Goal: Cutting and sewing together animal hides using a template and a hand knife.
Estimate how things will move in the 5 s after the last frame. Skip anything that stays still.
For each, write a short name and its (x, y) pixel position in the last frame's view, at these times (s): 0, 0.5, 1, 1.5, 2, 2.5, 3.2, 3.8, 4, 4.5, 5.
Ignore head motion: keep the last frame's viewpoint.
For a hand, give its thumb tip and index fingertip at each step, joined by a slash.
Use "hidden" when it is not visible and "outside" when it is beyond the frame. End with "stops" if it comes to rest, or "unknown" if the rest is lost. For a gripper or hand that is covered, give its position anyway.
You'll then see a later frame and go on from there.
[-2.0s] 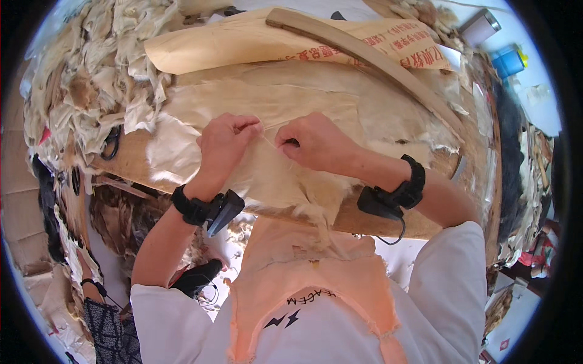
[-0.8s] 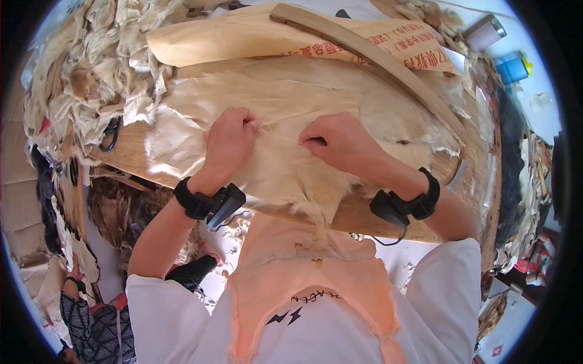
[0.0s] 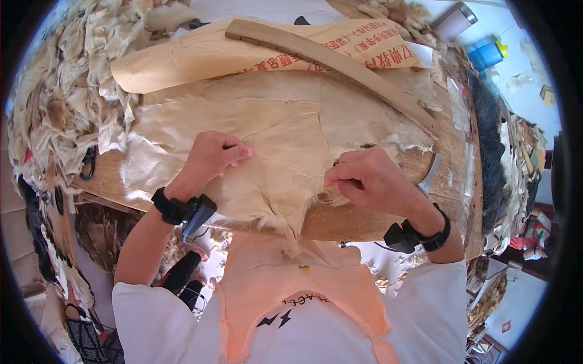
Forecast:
sewing needle with white thread: (299, 174) (281, 215) (184, 157) (184, 186) (203, 171) (185, 184) (171, 182) (172, 183) (172, 183) (171, 182) (162, 185)
large cream stitched hide panel: (253, 157) (253, 157) (253, 157) (243, 157) (240, 156) (237, 158) (232, 161) (227, 162) (227, 164) (221, 165) (209, 154)
left hand: (250, 151)/(245, 156) (246, 216)/(244, 211) (165, 202)/(156, 192) (186, 205)/(167, 183) (176, 198)/(163, 185) (178, 199)/(166, 184) (174, 195)/(169, 186) (171, 196)/(168, 187) (171, 195)/(167, 186) (171, 195)/(168, 188) (174, 193)/(171, 189)
right hand: (339, 185)/(331, 182) (301, 210)/(310, 201) (196, 157)/(192, 147) (190, 188)/(185, 171) (219, 162)/(205, 154) (192, 184)/(187, 172) (182, 181)/(180, 178) (177, 179)/(174, 174) (175, 175)/(172, 170) (175, 179)/(178, 171) (181, 189)/(166, 178)

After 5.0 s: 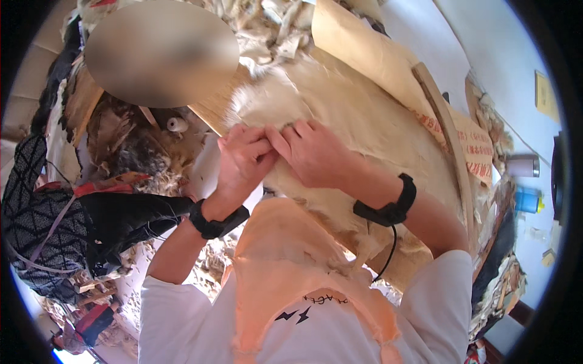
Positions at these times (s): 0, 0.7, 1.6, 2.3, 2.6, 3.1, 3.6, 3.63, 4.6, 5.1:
sewing needle with white thread: (271, 138) (331, 131) (291, 147) (317, 200) (325, 205) (300, 191) (313, 184) (315, 196) (314, 216) (320, 173)
large cream stitched hide panel: (323, 141) (321, 147) (333, 150) (335, 156) (333, 156) (337, 150) (332, 152) (331, 152) (330, 151) (326, 153)
left hand: (273, 153)/(276, 148) (276, 153)/(277, 148) (276, 159)/(281, 148) (275, 156)/(280, 149) (274, 157)/(279, 148) (288, 180)/(296, 172) (276, 145)/(276, 138) stops
right hand: (288, 156)/(283, 136) (378, 93)/(375, 98) (302, 158)/(305, 153) (356, 226)/(346, 225) (367, 238)/(360, 237) (329, 204)/(321, 202) (336, 198)/(330, 196) (342, 211)/(336, 210) (348, 249)/(342, 251) (347, 190)/(341, 189)

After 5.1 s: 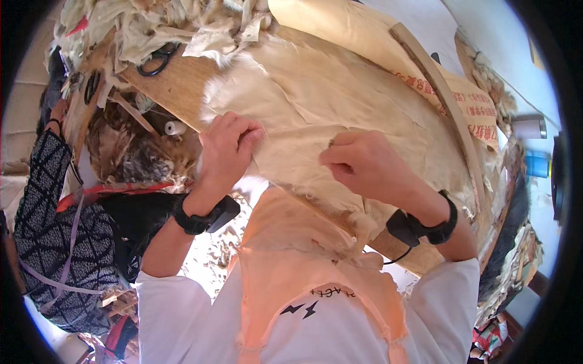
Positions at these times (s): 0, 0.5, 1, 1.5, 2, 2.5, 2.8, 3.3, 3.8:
sewing needle with white thread: (302, 153) (345, 184) (348, 157) (442, 178) (453, 207) (375, 200) (366, 185) (360, 169) (370, 168)
large cream stitched hide panel: (312, 132) (329, 130) stops
left hand: (255, 133)/(255, 127) (284, 157)/(283, 154) (283, 135)/(277, 137) (283, 133)/(274, 134) (292, 137)/(289, 129) (338, 231)/(370, 212) (336, 222)/(363, 201) (321, 198)/(348, 178) (334, 195)/(366, 181)
right hand: (333, 167)/(326, 166) (391, 203)/(382, 202) (398, 181)/(392, 177) (525, 208)/(531, 194) (525, 239)/(530, 225) (392, 199)/(384, 189) (374, 195)/(365, 181) (367, 176)/(357, 161) (376, 173)/(363, 164)

